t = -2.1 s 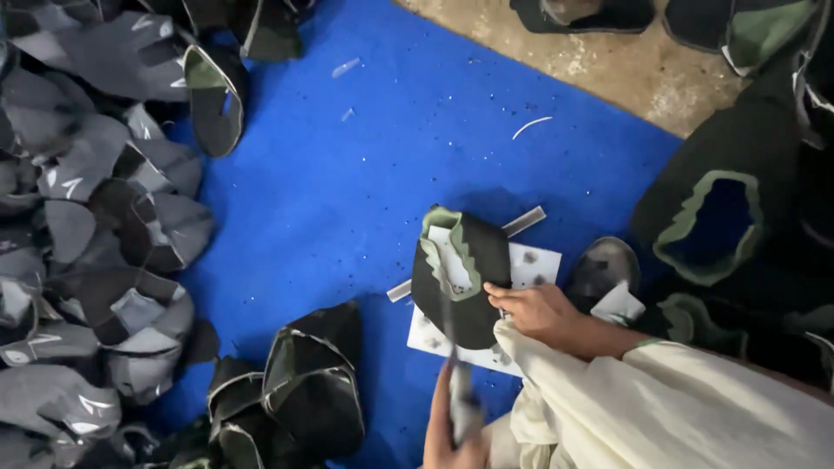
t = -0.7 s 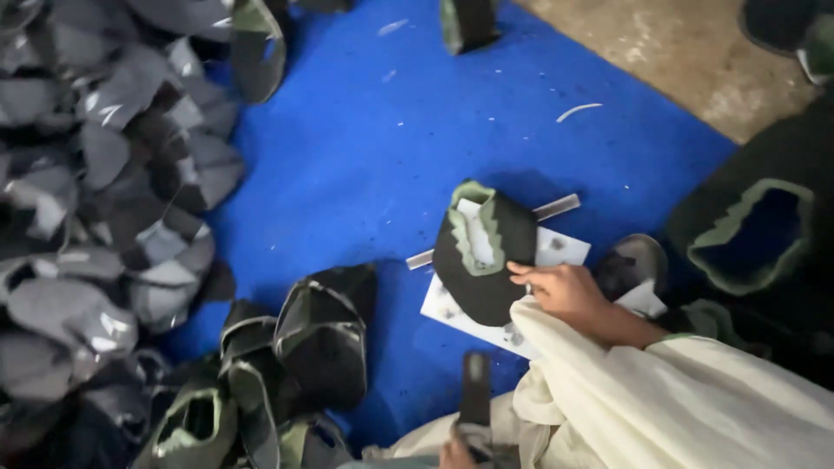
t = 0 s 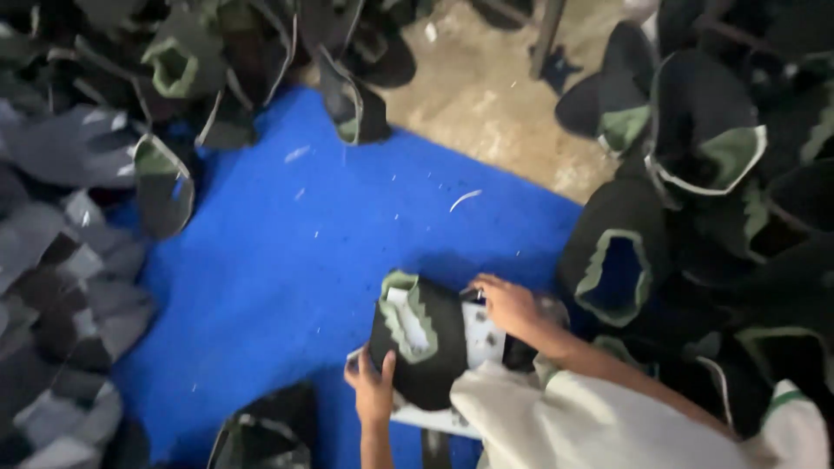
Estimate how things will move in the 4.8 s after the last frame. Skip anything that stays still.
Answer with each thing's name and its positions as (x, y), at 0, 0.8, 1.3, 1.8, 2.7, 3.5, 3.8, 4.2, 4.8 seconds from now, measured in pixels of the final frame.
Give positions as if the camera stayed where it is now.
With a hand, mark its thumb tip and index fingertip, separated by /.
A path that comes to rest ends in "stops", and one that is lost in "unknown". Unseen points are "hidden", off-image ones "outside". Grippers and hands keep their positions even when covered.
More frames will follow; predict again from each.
flat metal bar with wrapped handle: (437, 451) outside outside (399, 413) (327, 451) outside (380, 394) (371, 439) outside
small metal hole punch: (477, 296) (419, 305) (417, 329) (436, 305) (418, 297) (413, 297) (410, 251) (409, 305) (396, 334)
left hand: (392, 356)/(363, 343) outside outside (442, 452)/(424, 451) (425, 465)/(385, 462) (425, 432)/(394, 431) (431, 436)/(409, 434) (417, 412)/(392, 419) outside
right hand: (491, 294)/(472, 279) (420, 313)/(417, 316) (420, 337)/(414, 337) (437, 315)/(423, 316) (416, 301)/(412, 305) (413, 302)/(405, 303) (410, 268)/(409, 275) (407, 300)/(397, 297) (396, 345)/(391, 349)

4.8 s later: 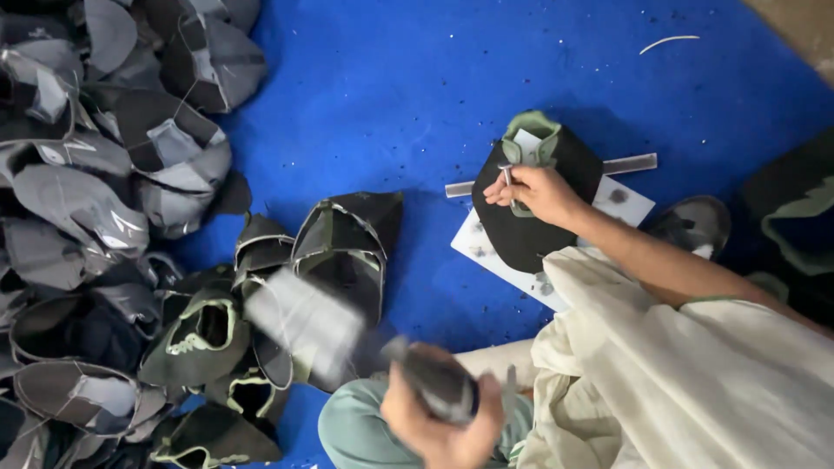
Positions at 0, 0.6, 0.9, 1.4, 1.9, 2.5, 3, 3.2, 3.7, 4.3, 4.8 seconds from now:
flat metal bar with wrapped handle: (365, 349) (421, 278) (496, 247) (455, 351) (406, 386) (345, 334) (473, 336) (487, 349) stops
small metal hole punch: (508, 182) (511, 177) (509, 175) (505, 172) (515, 141) (513, 125) (610, 122) (627, 142) (751, 150) (589, 201) (582, 228)
black shoe upper with green trim: (795, 215) (795, 215) (795, 215) (795, 215) (795, 215) (795, 215) (795, 215) (795, 215) (795, 215) (540, 245) (532, 126)
left hand: (491, 369)/(434, 347) (502, 323)/(462, 314) (508, 305)/(488, 305) (503, 296)/(469, 296) (498, 303)/(453, 290) (495, 300)/(451, 288) (486, 377)/(450, 356) (476, 303)/(442, 289) (390, 259)/(381, 234) (482, 247)/(416, 199) (480, 145)/(488, 109)
right hand: (504, 194)/(496, 195) (505, 171)/(507, 181) (509, 195)/(497, 187) (509, 173)/(504, 177) (509, 149)/(505, 153) (510, 132)/(505, 137) (603, 106)/(589, 114) (613, 149)/(603, 137) (725, 157)/(733, 141) (591, 218)/(573, 210) (565, 124)/(552, 80)

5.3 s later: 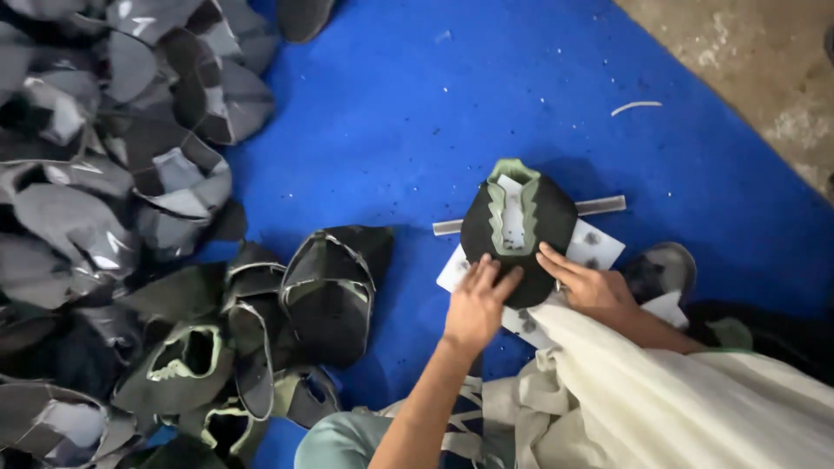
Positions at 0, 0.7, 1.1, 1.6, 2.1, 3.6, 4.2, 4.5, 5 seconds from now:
flat metal bar with wrapped handle: (467, 410) (471, 355) (463, 377) (421, 420) (446, 313) (411, 401) (349, 353) (495, 258) (376, 331)
small metal hole punch: (558, 284) (522, 211) (517, 216) (520, 241) (521, 211) (524, 181) (525, 172) (530, 175) (489, 217)
left hand: (495, 295)/(512, 267) (492, 417)/(450, 359) (487, 434)/(450, 381) (503, 409)/(492, 386) (500, 367)/(470, 352) (504, 334)/(473, 331) (496, 328)/(437, 311) (512, 315)/(483, 308) (468, 380)/(420, 366)
right hand: (571, 290)/(538, 254) (522, 219)/(515, 219) (514, 227)/(513, 230) (516, 237)/(505, 232) (518, 215)/(512, 220) (523, 189)/(513, 191) (522, 175)/(517, 178) (527, 185)/(521, 176) (486, 226)/(480, 230)

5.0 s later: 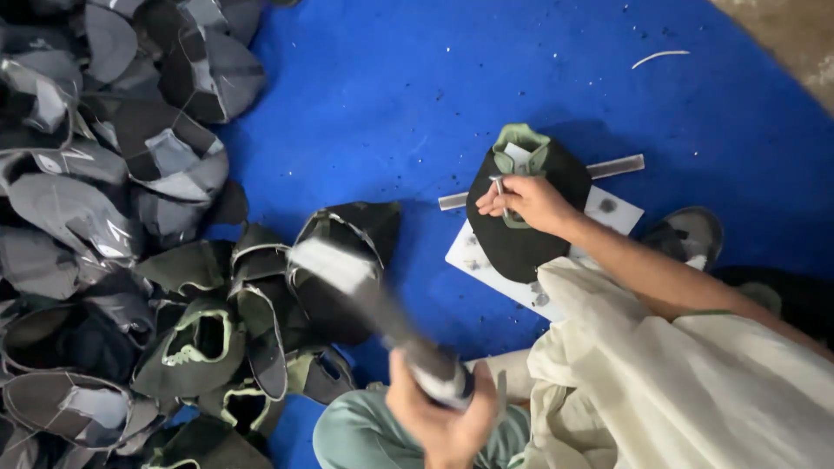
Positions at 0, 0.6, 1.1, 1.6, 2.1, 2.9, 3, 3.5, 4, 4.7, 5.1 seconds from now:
flat metal bar with wrapped handle: (384, 319) (436, 279) (481, 271) (481, 250) (439, 339) (468, 237) (460, 274) (498, 329) stops
small metal hole punch: (499, 191) (504, 179) (507, 171) (503, 170) (497, 170) (506, 153) (524, 137) (560, 164) outside (607, 183) (549, 154)
black shoe upper with green trim: hidden hidden hidden hidden hidden hidden hidden outside outside (483, 203) (512, 171)
left hand: (483, 366)/(431, 353) (497, 334)/(461, 318) (505, 321)/(478, 313) (504, 302)/(476, 292) (489, 297)/(467, 294) (495, 304)/(460, 288) (491, 336)/(457, 322) (473, 218)/(449, 210) unknown
right hand: (496, 201)/(490, 205) (503, 174)/(495, 179) (501, 178)/(491, 179) (503, 187)/(490, 179) (500, 170)/(495, 172) (498, 157)/(494, 152) (520, 141)/(514, 142) (560, 161)/(554, 153) outside (561, 213)/(570, 177) (566, 158)/(526, 135)

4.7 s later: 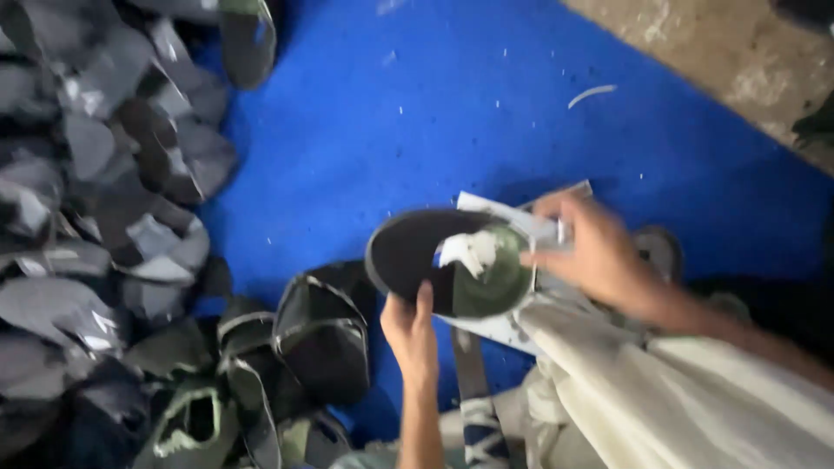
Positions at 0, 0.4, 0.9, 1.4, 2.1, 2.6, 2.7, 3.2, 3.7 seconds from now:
flat metal bar with wrapped handle: (476, 401) (476, 401) (476, 401) (476, 401) (476, 401) (475, 390) (475, 396) outside (441, 365)
small metal hole punch: (562, 232) (510, 205) (547, 285) (618, 244) (574, 224) (509, 234) (510, 237) (509, 259) (508, 224)
black shoe upper with green trim: (450, 263) (477, 226) (489, 256) (508, 248) stops
white square cutting board: (511, 276) (511, 276) (511, 276) (532, 286) stops
left hand: (418, 282)/(411, 269) (443, 263)/(451, 254) (499, 351)/(500, 316) (459, 283)/(444, 262) (460, 285)/(439, 255) (513, 435)/(454, 387) (506, 440)/(458, 396) (507, 443)/(437, 399) (508, 405)/(471, 389)
right hand: (524, 265)/(528, 230) (527, 206)/(485, 191) (554, 287)/(525, 267) (624, 242)/(599, 229) (561, 229)/(549, 218) (508, 241)/(505, 244) (508, 242)/(506, 246) (506, 260)/(495, 257) (508, 223)/(502, 228)

